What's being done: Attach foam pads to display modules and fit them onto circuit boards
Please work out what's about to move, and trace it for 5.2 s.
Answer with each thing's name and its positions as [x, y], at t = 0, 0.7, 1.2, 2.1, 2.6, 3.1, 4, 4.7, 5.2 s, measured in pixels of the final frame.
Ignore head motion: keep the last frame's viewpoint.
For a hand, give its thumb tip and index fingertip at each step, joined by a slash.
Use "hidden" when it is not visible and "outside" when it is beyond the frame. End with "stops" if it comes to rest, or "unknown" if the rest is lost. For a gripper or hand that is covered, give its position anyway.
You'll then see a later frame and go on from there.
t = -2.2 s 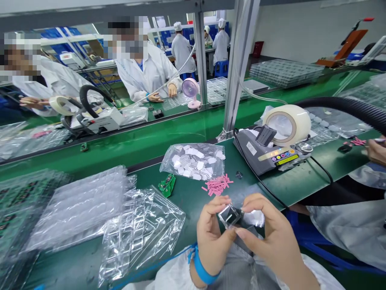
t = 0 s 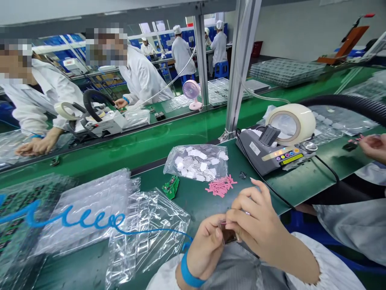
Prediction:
small dark display module: [229, 232] [224, 233] [218, 238] [246, 231] [242, 217] [250, 229] [252, 230] [248, 239] [250, 247]
pink foam strip: [224, 222] [219, 223] [213, 227] [241, 220] [237, 209] [245, 218] [255, 220] hidden hidden
white square pad: hidden hidden [230, 159] [249, 209] [245, 205] [264, 218] [270, 212] [253, 241] [255, 246]
left hand: [222, 227]/[236, 236] [216, 233]/[230, 225] [209, 241]/[224, 225] [237, 227]/[249, 219] [233, 214]/[241, 211] [239, 222]/[258, 222] [240, 212]/[265, 232] [242, 225]/[263, 240] [249, 236]/[265, 249]
right hand: [230, 215]/[230, 224] [229, 162]/[229, 164] [227, 154]/[228, 154] [253, 209]/[244, 204] [253, 206]/[250, 213] [266, 207]/[261, 202] [272, 226]/[265, 207] [261, 276]/[251, 250] [261, 258]/[262, 266]

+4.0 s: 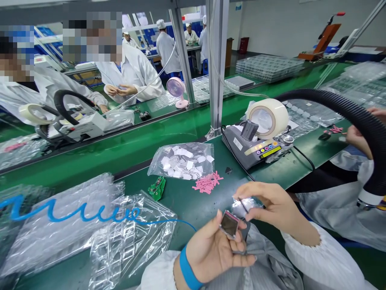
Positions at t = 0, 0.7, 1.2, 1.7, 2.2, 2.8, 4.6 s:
small dark display module: [229, 225] [221, 234] [221, 242] [225, 236] [224, 228] [224, 231] [228, 242]
white square pad: [243, 206] [225, 236] [226, 242] [229, 234] [227, 227] [228, 230] [232, 240]
left hand: [218, 208]/[241, 226] [216, 222]/[236, 234] [218, 232]/[236, 243] [223, 229]/[241, 236] [219, 217]/[236, 228] [222, 223]/[238, 233] [224, 229]/[242, 238]
right hand: [244, 220]/[238, 202] [229, 270]/[223, 246] [229, 252]/[231, 260] [236, 240]/[232, 249] [230, 240]/[231, 244] [234, 239]/[230, 251] [233, 253]/[243, 262]

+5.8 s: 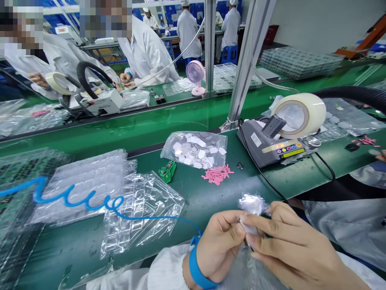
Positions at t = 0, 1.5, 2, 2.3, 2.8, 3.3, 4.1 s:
small dark display module: [247, 229] [253, 204] [250, 203] [247, 202] [215, 221] [154, 208] hidden
white square pad: [249, 226] hidden hidden hidden hidden [155, 207] hidden
green circuit board: [168, 172] [168, 172] [168, 172] [168, 172] [168, 172] [161, 177] [202, 230]
left hand: [249, 224]/[259, 230] [246, 198]/[251, 200] [243, 199]/[249, 204] [240, 197]/[244, 202] [210, 217]/[207, 219] [154, 215]/[158, 208] [214, 228]/[191, 185]
right hand: [255, 246]/[245, 244] [287, 188]/[290, 201] [259, 203]/[262, 216] [254, 195]/[255, 204] [217, 195]/[221, 206] [160, 174]/[159, 169] [233, 225]/[217, 224]

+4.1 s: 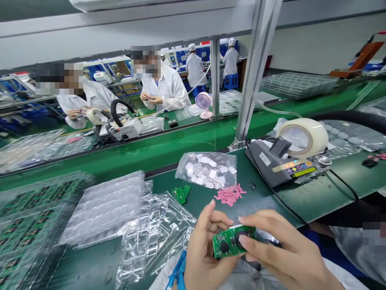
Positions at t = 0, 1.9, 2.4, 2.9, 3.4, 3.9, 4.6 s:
green circuit board: [233, 241] hidden [153, 159] stops
clear plastic compartment tray: [146, 239] [146, 239] [144, 236] [143, 229] [158, 223] stops
clear plastic display frame: hidden hidden hidden hidden [175, 234] [260, 212] [347, 227]
small dark display module: [252, 185] [252, 185] [252, 185] [252, 185] [252, 185] [266, 187] [368, 229]
left hand: [237, 248]/[216, 204] [163, 153]/[165, 154] [156, 254]/[157, 253] [144, 251]/[146, 254] [184, 232]/[184, 223] [271, 219]/[257, 186] [365, 230]/[331, 204]

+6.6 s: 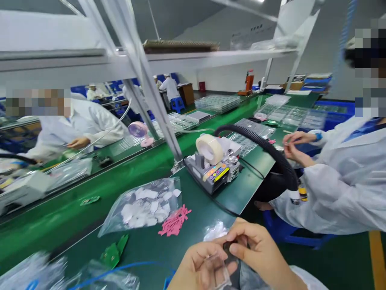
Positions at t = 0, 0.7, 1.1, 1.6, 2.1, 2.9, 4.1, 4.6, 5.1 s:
clear plastic display frame: hidden outside outside outside [155, 264] [146, 282] outside outside outside
small dark display module: [230, 251] [163, 272] [168, 264] [171, 262] [161, 249] [168, 255] [165, 271] [170, 268] [163, 265]
right hand: [227, 249]/[224, 245] [181, 257]/[183, 266] [182, 252]/[188, 262] [186, 257]/[191, 268] [208, 228]/[209, 229] [183, 268]/[178, 245] [181, 255]/[186, 264] [186, 254]/[188, 264] [195, 263]/[196, 275]

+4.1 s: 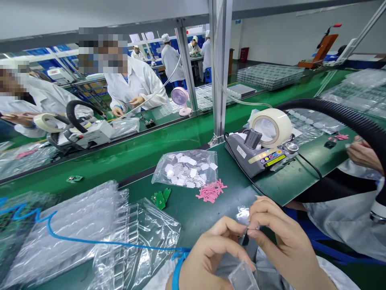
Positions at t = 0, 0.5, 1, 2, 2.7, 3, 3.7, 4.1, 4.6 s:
clear plastic display frame: [243, 278] [245, 273] [235, 255] [230, 246] [219, 232] [216, 232] [206, 236] [214, 233] [220, 239]
small dark display module: [244, 237] [244, 234] [244, 231] [245, 229] [220, 231] [217, 231] [206, 236] [214, 233] [220, 240]
pink foam strip: hidden hidden hidden hidden hidden hidden [223, 187] [228, 205] [217, 228]
left hand: outside/[261, 272] outside/[261, 265] [226, 261]/[245, 248] [225, 250]/[238, 238] [226, 235]/[211, 229] [226, 235]/[209, 234] [193, 231]/[211, 220] [205, 228]/[222, 220] [216, 229]/[230, 235]
right hand: [249, 225]/[253, 235] [250, 225]/[250, 234] [262, 237]/[263, 249] [249, 229]/[239, 220] [226, 240]/[234, 225] [220, 241]/[229, 228] [224, 187]/[225, 187] [230, 199]/[231, 205] [225, 218]/[225, 231]

